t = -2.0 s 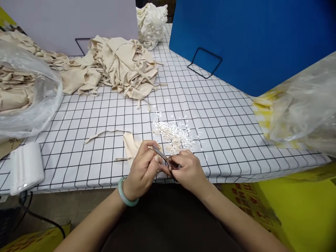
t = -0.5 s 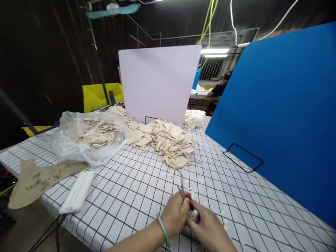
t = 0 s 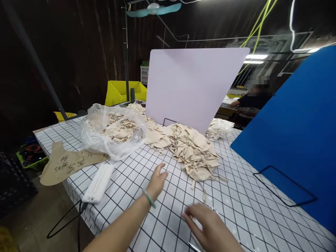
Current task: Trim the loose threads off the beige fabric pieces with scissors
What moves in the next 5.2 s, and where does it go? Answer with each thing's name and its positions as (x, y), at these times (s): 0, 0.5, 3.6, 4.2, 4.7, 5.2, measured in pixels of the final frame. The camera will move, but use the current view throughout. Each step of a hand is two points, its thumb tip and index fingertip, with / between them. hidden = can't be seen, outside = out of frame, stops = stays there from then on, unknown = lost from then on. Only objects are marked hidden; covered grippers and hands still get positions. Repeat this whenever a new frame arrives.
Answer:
bunch of beige fabric pieces: (119, 130) (119, 130) (131, 194) (138, 176) (137, 194) (137, 194)
beige fabric piece with straps: hidden hidden hidden (148, 166) (199, 135) outside
right hand: (183, 211)/(184, 220) (146, 142)/(147, 137) (148, 199)/(145, 189) (152, 156)/(151, 160) unknown

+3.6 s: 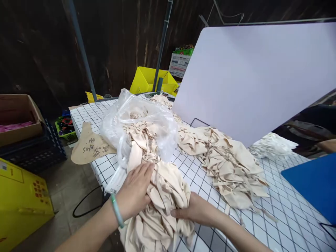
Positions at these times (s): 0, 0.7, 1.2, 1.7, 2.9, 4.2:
bunch of beige fabric pieces: (158, 200) (164, 179) (158, 176) stops
beige fabric piece with straps: hidden (182, 174) outside outside outside outside
left hand: (146, 192)/(158, 165) (151, 203)/(162, 179) (247, 242)/(234, 211) outside outside outside
right hand: (176, 213)/(171, 196) (191, 164)/(185, 167) unknown

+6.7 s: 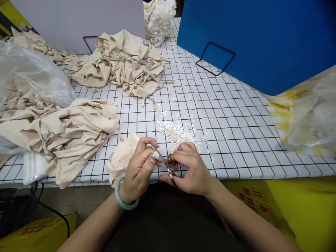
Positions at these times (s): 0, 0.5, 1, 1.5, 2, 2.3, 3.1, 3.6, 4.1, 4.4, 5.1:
metal scissors with copper handles: (167, 162) (168, 160) (182, 158) (183, 148) (150, 161) (131, 188) (102, 166) (130, 143) (113, 133) (101, 168) (142, 163)
beige fabric piece with straps: (122, 158) (123, 157) (130, 156) (128, 160) (131, 164) (131, 163) (91, 157) (122, 155) (121, 161) (114, 180) (135, 168)
left hand: (153, 154)/(159, 170) (157, 155)/(163, 168) (173, 151)/(176, 165) (162, 143)/(164, 161) (111, 180)/(118, 175) (101, 168)/(116, 159) (37, 159)/(38, 162) (101, 162)/(95, 173) (99, 169)/(104, 176) (94, 166)/(112, 171) (121, 156)/(134, 165)
right hand: (161, 173)/(176, 172) (160, 171)/(177, 171) (173, 161)/(188, 171) (164, 157)/(171, 148) (143, 166)/(150, 159) (139, 179)/(138, 181) (103, 169)/(110, 156) (126, 145)/(132, 139) (111, 149)/(115, 141) (101, 177)/(108, 162) (133, 174)/(144, 163)

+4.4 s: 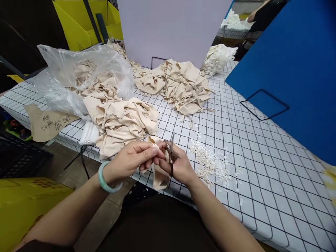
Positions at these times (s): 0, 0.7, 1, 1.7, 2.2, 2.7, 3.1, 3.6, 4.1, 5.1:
metal scissors with copper handles: (171, 152) (189, 164) (192, 171) (196, 175) (208, 183) (240, 180) (184, 159) (180, 107) (175, 148) (177, 152)
beige fabric piece with straps: (160, 168) (175, 167) (180, 172) (174, 152) (183, 155) (182, 173) (170, 158) (173, 83) stops
left hand: (161, 149)/(163, 160) (174, 151)/(180, 163) (187, 160)/(190, 173) (194, 166)/(195, 180) (213, 172)/(212, 185) (194, 166)/(189, 167) (168, 161)/(179, 158) (164, 122)/(172, 116) (147, 142)/(149, 144) (140, 98)/(138, 94)
right hand: (154, 160)/(158, 151) (176, 170)/(181, 167) (180, 182)/(195, 185) (183, 182)/(200, 190) (197, 184)/(212, 201) (217, 178)/(230, 170) (174, 164)/(177, 162) (172, 103)/(178, 101) (163, 152)/(167, 150) (169, 154)/(170, 150)

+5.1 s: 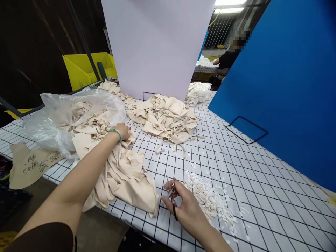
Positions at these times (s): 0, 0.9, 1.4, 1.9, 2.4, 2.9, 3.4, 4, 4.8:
metal scissors with copper handles: (173, 194) (149, 170) (168, 182) (195, 199) (191, 194) (197, 186) (186, 177) (199, 206) (207, 230)
beige fabric piece with straps: (128, 139) (114, 150) (120, 149) (148, 184) (148, 183) (157, 193) (161, 198) (159, 190) (169, 196)
left hand: (134, 131)/(132, 127) (101, 163)/(107, 159) (124, 139)/(121, 142) (141, 186)/(141, 191) (161, 170)/(156, 175) (148, 201)/(149, 202) (158, 205)/(157, 214) (184, 199)/(190, 215) (200, 218)/(206, 236)
right hand: (165, 198)/(166, 192) (138, 180)/(143, 176) (155, 185)/(160, 184) (179, 204)/(182, 201) (173, 197)/(177, 188) (174, 193)/(178, 190) (169, 190)/(171, 186) (182, 214)/(184, 208) (194, 247)/outside

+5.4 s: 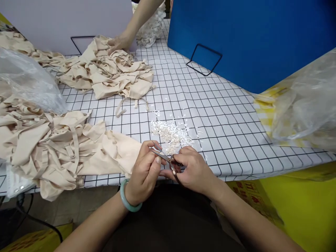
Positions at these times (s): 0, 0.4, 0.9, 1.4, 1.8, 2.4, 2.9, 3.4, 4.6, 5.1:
metal scissors with copper handles: (169, 160) (186, 155) (167, 124) (147, 98) (127, 68) (137, 141) (155, 160) (158, 160) (199, 162) (139, 135)
beige fabric piece with straps: (123, 152) (136, 151) (136, 155) (129, 138) (110, 128) (109, 161) (111, 153) (120, 149) (132, 147) (123, 157)
left hand: (159, 157)/(166, 166) (176, 152)/(180, 162) (140, 128)/(134, 146) (121, 148)/(114, 164) (130, 156)/(143, 158) (98, 164)/(117, 169) (135, 156)/(146, 167) (144, 156)/(151, 168) (163, 157)/(167, 173) (110, 157)/(115, 153)
right hand: (158, 173)/(178, 173) (175, 163)/(192, 171) (144, 141)/(152, 136) (122, 114)/(137, 110) (90, 92)/(108, 93) (115, 163)/(123, 156) (146, 176)/(160, 169) (147, 177)/(169, 174) (180, 164)/(186, 158) (131, 144)/(134, 141)

